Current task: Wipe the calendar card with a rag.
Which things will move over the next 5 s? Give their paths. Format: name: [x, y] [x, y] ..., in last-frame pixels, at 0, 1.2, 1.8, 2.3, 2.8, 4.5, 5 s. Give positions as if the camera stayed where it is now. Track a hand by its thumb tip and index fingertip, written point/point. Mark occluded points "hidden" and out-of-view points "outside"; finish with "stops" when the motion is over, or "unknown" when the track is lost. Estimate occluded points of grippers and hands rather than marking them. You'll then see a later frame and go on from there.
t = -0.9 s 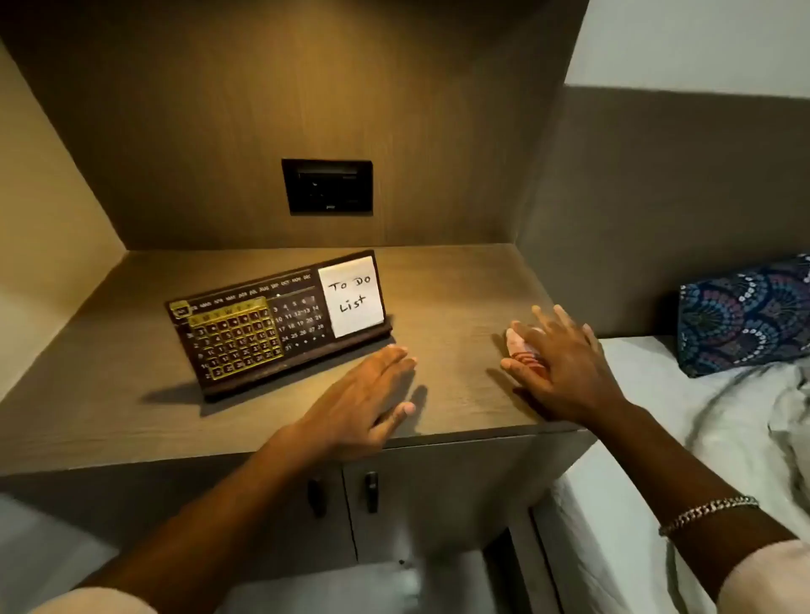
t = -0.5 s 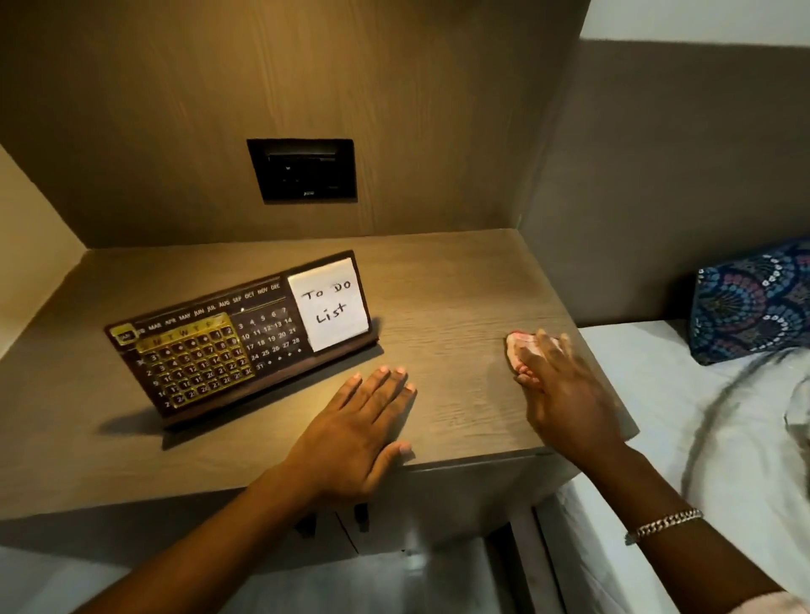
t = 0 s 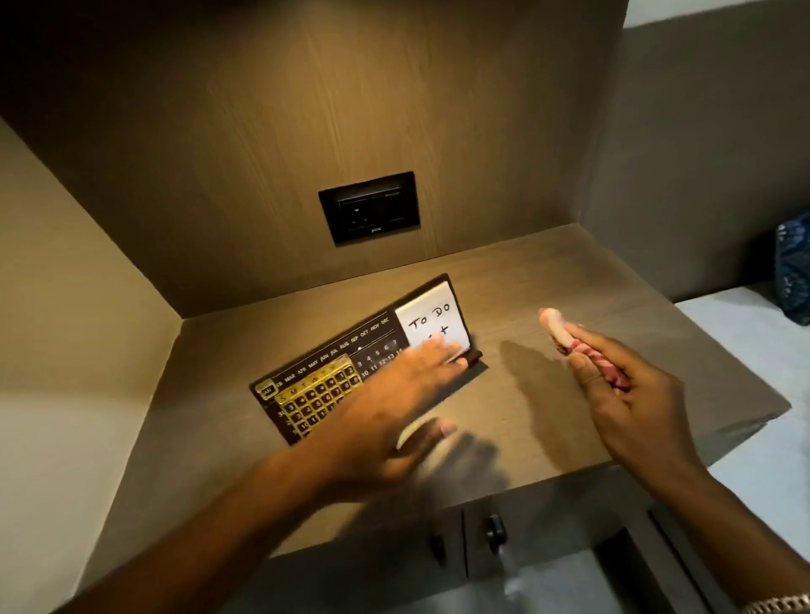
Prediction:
pink and white rag: [582, 348] [382, 364] [378, 364] [398, 354] [377, 366] [387, 411] [386, 398]
left hand: [454, 417]/[464, 352] [342, 393]/[372, 307] [368, 382]/[402, 293] [372, 376]/[406, 294] [369, 384]/[404, 299] [380, 414]/[416, 318] [377, 408]/[411, 314]
right hand: [573, 360]/[576, 319] [359, 404]/[369, 357] [372, 395]/[380, 340] [396, 386]/[400, 341] [387, 394]/[378, 353] [373, 424]/[392, 373] [382, 406]/[395, 357]

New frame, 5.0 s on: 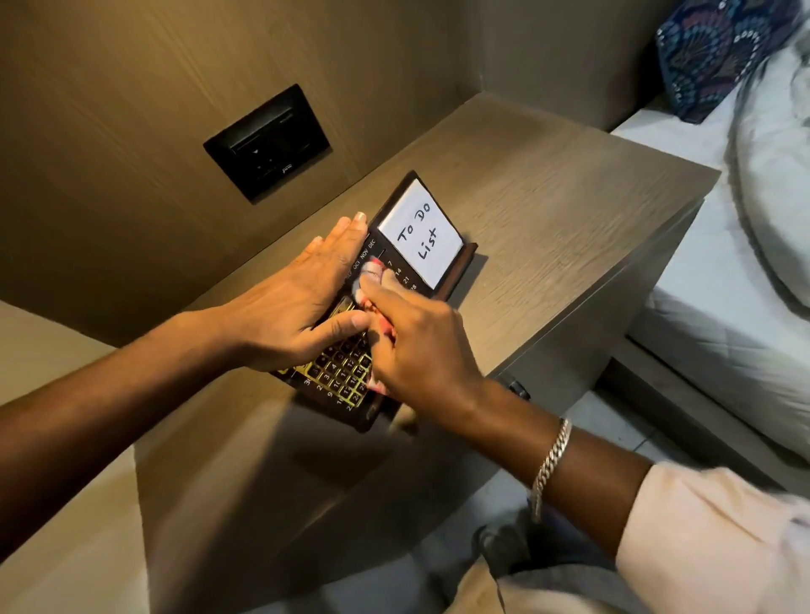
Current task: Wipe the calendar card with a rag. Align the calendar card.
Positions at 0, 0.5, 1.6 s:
pink and white rag: [376, 310] [375, 266] [583, 166]
left hand: [372, 315]/[364, 221] [374, 318]/[367, 219] [380, 282]/[293, 240]
right hand: [375, 321]/[366, 272] [388, 316]/[371, 264] [572, 225]/[548, 163]

